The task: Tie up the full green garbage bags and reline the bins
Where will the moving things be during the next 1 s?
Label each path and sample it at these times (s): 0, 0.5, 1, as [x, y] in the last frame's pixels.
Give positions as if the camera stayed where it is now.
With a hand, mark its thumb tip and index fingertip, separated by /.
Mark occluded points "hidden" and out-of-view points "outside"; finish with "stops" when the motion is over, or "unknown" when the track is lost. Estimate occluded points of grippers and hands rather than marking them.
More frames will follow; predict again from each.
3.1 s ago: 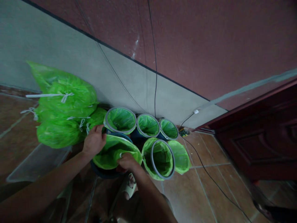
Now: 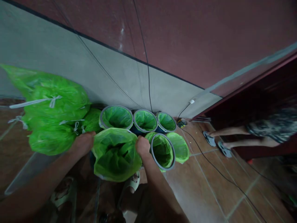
green bin liner: [117, 155] [113, 153] [113, 161]
right hand: [138, 143]/[137, 143] [127, 145]/[126, 141] [129, 152]/[129, 153]

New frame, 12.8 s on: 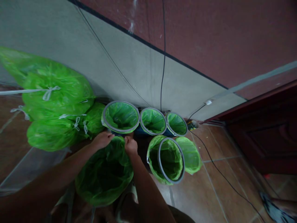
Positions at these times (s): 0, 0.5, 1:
left hand: [114, 135]/[112, 141] [106, 143]/[110, 138] [107, 142]/[107, 137]
right hand: [127, 138]/[125, 139] [126, 146]/[125, 143] [159, 156]/[161, 153]

